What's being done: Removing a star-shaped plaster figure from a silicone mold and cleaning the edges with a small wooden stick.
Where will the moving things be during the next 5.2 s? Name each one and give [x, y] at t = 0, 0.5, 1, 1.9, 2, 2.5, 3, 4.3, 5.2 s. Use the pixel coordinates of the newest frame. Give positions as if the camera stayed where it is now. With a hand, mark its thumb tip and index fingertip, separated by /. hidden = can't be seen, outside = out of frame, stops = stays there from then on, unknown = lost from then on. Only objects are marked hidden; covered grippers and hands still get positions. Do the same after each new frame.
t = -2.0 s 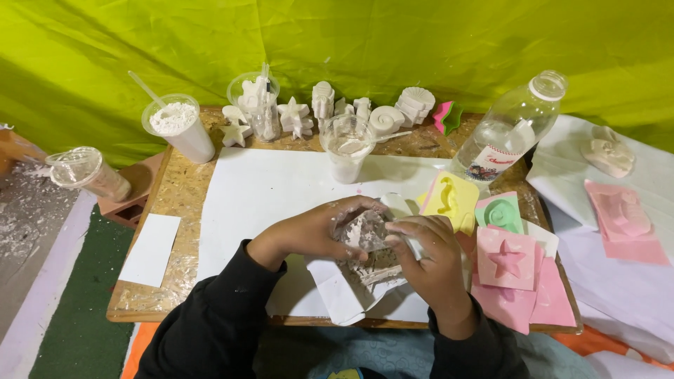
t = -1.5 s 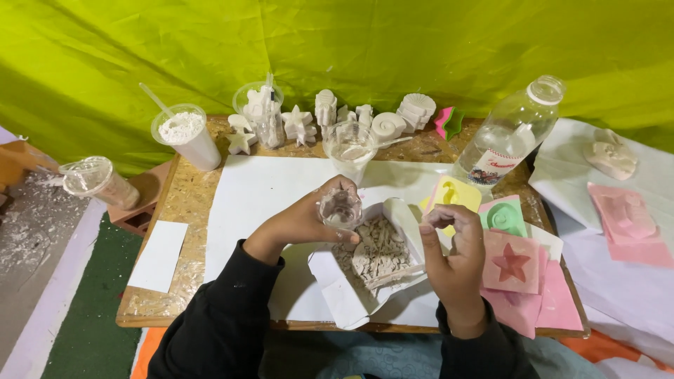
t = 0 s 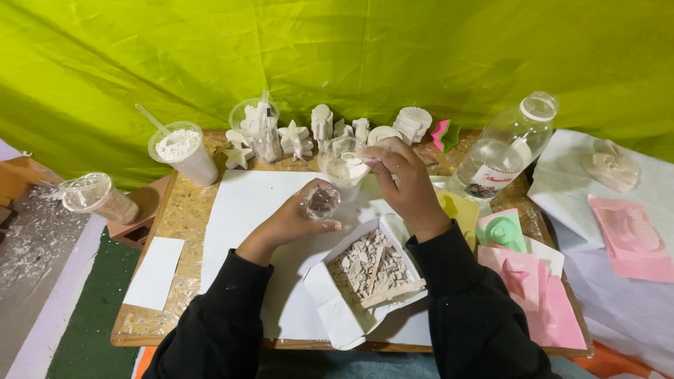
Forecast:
left hand: [342, 231]/[336, 200] [342, 227]/[336, 198] [350, 226]/[343, 197] [348, 227]/[338, 197] [350, 224]/[338, 191] [351, 224]/[334, 184] [347, 216]/[324, 180] [351, 215]/[331, 179] [347, 227]/[333, 192]
right hand: [370, 158]/[361, 154] [375, 154]/[370, 159] [384, 146]/[377, 159] [393, 143]/[387, 147] [395, 142]/[389, 147] [419, 134]/[410, 139] [388, 150]/[382, 157] [365, 159]/[359, 165] [374, 152]/[368, 155]

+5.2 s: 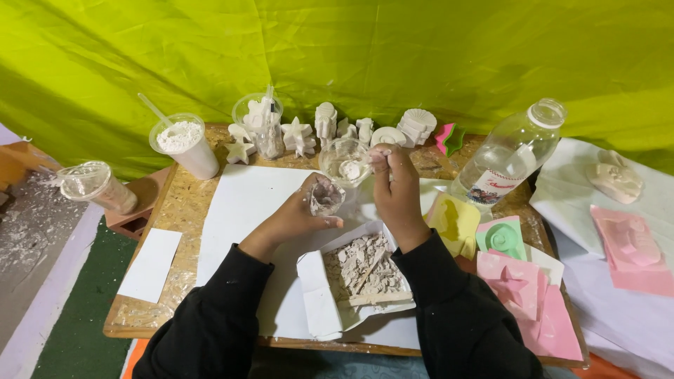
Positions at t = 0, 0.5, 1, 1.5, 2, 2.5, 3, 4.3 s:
right hand: [379, 153]/[372, 156] [368, 158]/[362, 166] [385, 148]/[375, 159] [380, 148]/[375, 162] [371, 157]/[367, 166] [399, 143]/[390, 154] [412, 140]/[402, 147] [386, 163]/[387, 156]

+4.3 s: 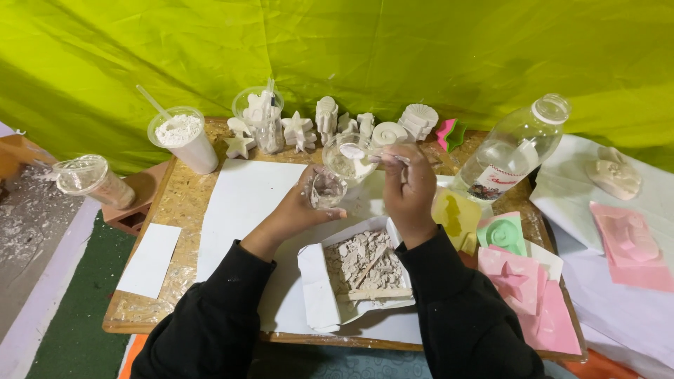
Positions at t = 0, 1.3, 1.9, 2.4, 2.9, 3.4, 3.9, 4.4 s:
clear plastic spoon: [375, 156] [365, 162] [370, 158] [376, 152] [372, 160] [339, 192] [377, 152] [367, 163]
left hand: [353, 215]/[337, 175] [347, 219]/[322, 157] [347, 218]/[322, 159] [346, 218]/[323, 157] [351, 214]/[322, 151] [351, 215]/[323, 149] [348, 217]/[319, 152] [348, 219]/[319, 154]
right hand: [390, 157]/[391, 151] [369, 158]/[365, 162] [392, 145]/[387, 144] [409, 140]/[408, 138] [396, 143]/[395, 143] [338, 191]/[338, 188] [395, 151]/[396, 145] [378, 150]/[376, 149]

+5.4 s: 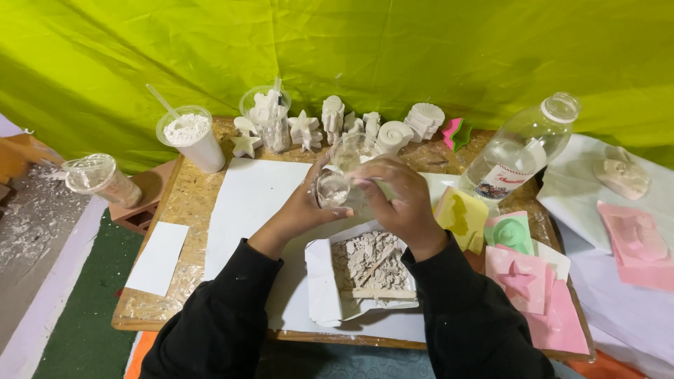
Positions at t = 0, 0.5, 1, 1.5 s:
small clear plastic cup with plaster residue: [332, 188] [331, 187] [320, 184] [311, 180]
clear plastic spoon: [351, 182] [376, 159] [384, 157] [384, 157]
left hand: [357, 213]/[327, 150] [356, 212]/[326, 148] [345, 213]/[329, 139] [335, 200]/[325, 151]
right hand: [358, 180]/[355, 177] [400, 158]/[400, 155] [388, 149]/[422, 127] [384, 321]/[398, 259]

